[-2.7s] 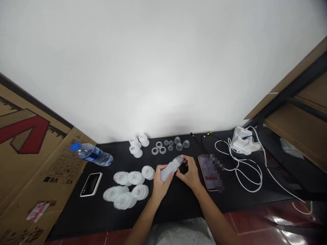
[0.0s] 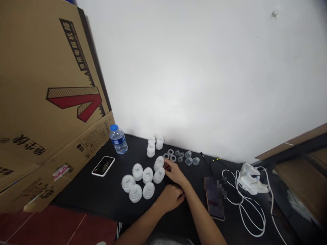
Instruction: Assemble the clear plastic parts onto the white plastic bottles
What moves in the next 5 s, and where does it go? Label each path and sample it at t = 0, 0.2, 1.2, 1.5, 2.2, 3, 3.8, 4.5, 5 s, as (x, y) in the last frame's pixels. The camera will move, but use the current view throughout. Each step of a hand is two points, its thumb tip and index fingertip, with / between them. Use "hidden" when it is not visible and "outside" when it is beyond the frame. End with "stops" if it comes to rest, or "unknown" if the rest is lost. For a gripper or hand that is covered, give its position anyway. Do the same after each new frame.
clear plastic screw ring: (173, 159) (173, 159) (173, 160) (172, 179) (176, 182) (176, 181) (178, 176) (181, 178) (182, 177)
clear bottle nipple: (180, 159) (180, 159) (180, 159) (180, 160) (180, 159) (181, 176) (176, 176) (178, 178) (179, 178)
left hand: (183, 195)/(182, 197) (183, 195)/(182, 198) (183, 193)/(180, 199) (184, 191)/(180, 198) (176, 186)/(182, 178) (177, 182)/(178, 173) (179, 179)/(176, 172) (179, 179)/(180, 176) (179, 179)/(180, 179)
right hand: (163, 170)/(160, 162) (162, 171)/(158, 164) (175, 167)/(171, 163) (181, 163)/(180, 158) (183, 158)/(181, 158) (184, 176)/(183, 173) (181, 180)/(179, 175) (182, 183)/(181, 173) (180, 181)/(181, 173)

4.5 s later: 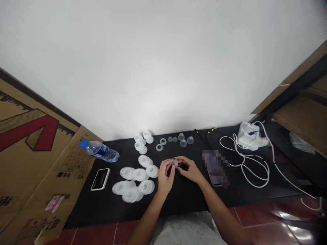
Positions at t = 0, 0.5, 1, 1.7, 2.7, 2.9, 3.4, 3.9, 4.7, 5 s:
right hand: (178, 168)/(175, 159) (176, 166)/(175, 158) (175, 168)/(173, 160) (176, 167)/(174, 158) (177, 166)/(177, 157) (177, 166)/(176, 158) (176, 167)/(176, 158) (177, 167)/(176, 158) (175, 171)/(176, 167) (174, 171)/(176, 165)

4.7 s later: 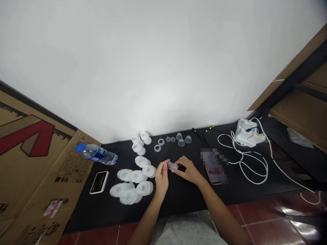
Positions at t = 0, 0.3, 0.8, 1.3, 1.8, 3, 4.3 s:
white plastic bottle: (146, 138) (146, 138) (146, 138) (146, 138) (146, 138) (173, 143) (168, 153)
left hand: (165, 163)/(169, 161) (170, 164)/(172, 164) (169, 164)/(172, 163) (173, 166)/(175, 160) (170, 167)/(172, 159) (172, 169)/(169, 157) (173, 169)/(172, 160)
right hand: (173, 171)/(174, 167) (173, 171)/(174, 165) (173, 170)/(173, 163) (176, 166)/(173, 161) (169, 158)/(166, 152) (179, 154)/(177, 150) (172, 167)/(171, 159)

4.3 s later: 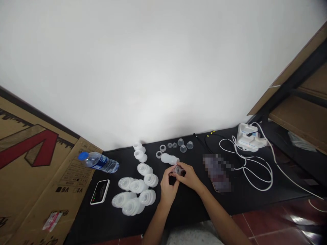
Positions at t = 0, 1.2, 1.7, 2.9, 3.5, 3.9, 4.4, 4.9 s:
white plastic bottle: (170, 159) (176, 172) (176, 173) (175, 174) stops
clear plastic screw ring: (178, 170) (190, 165) (185, 165) (183, 166) stops
clear bottle nipple: (178, 169) (191, 165) (188, 164) (185, 163) stops
right hand: (175, 174)/(174, 165) (196, 156)/(185, 157) (189, 158)/(187, 160) (188, 160)/(185, 161) (186, 163)/(186, 166) (186, 162)/(185, 164) (186, 162)/(187, 167) (182, 167)/(179, 163)

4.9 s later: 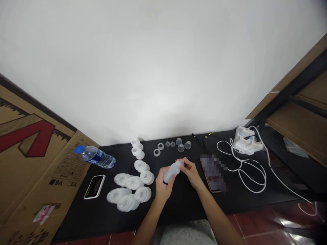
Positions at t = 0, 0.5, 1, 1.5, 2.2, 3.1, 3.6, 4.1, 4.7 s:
white plastic bottle: (171, 174) (172, 172) (174, 173) (174, 170) (167, 166) (166, 163) (166, 164) (166, 163) (172, 166)
clear plastic screw ring: (178, 165) (179, 164) (180, 163) (182, 162) (171, 157) (175, 159) (174, 160) (175, 159) (178, 156)
clear bottle nipple: (181, 163) (182, 161) (183, 160) (185, 159) (173, 152) (179, 157) (178, 158) (179, 157) (180, 152)
clear plastic dome cap: (181, 148) (181, 148) (181, 148) (181, 148) (180, 149) (183, 156) (186, 155) (179, 157) (180, 152)
left hand: (173, 174)/(170, 168) (173, 172)/(171, 166) (174, 176)/(173, 166) (174, 174)/(172, 166) (165, 169)/(164, 163) (163, 167)/(159, 160) (163, 167)/(158, 160) (163, 167)/(158, 160) (166, 169)/(164, 161)
right hand: (179, 166)/(176, 162) (179, 167)/(175, 160) (179, 167)/(175, 163) (182, 162)/(178, 158) (180, 154)/(180, 145) (186, 154)/(185, 151) (191, 151)/(189, 150) (183, 156)/(183, 155) (182, 159)/(183, 149)

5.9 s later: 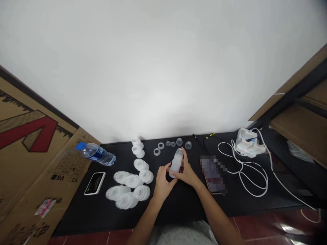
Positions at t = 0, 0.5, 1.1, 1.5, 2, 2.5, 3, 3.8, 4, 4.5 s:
white plastic bottle: (175, 167) (175, 167) (175, 167) (176, 166) (176, 167) (177, 168) (177, 166) (173, 168) (173, 160) (152, 165)
clear plastic screw ring: (178, 157) (178, 157) (178, 158) (179, 157) (180, 158) (180, 158) (181, 158) (174, 166) (175, 156) (153, 163)
clear bottle nipple: (179, 152) (179, 153) (180, 154) (181, 153) (181, 154) (182, 154) (183, 153) (175, 164) (176, 154) (154, 161)
clear plastic dome cap: (179, 152) (179, 153) (180, 154) (181, 153) (181, 154) (182, 154) (183, 153) (175, 164) (176, 154) (154, 161)
left hand: (175, 175)/(172, 163) (176, 176)/(173, 165) (176, 176)/(174, 164) (176, 175)/(175, 164) (178, 176)/(175, 166) (178, 176)/(175, 167) (179, 176)/(175, 164) (172, 175)/(172, 166) (175, 176)/(175, 178) (181, 185)/(184, 180)
right hand: (172, 173)/(182, 148) (171, 172)/(180, 148) (172, 170)/(181, 150) (172, 168)/(183, 149) (173, 166)/(182, 150) (174, 164)/(182, 150) (174, 163)/(184, 150) (169, 168)/(172, 159) (170, 159)/(174, 151) (153, 169)/(151, 158)

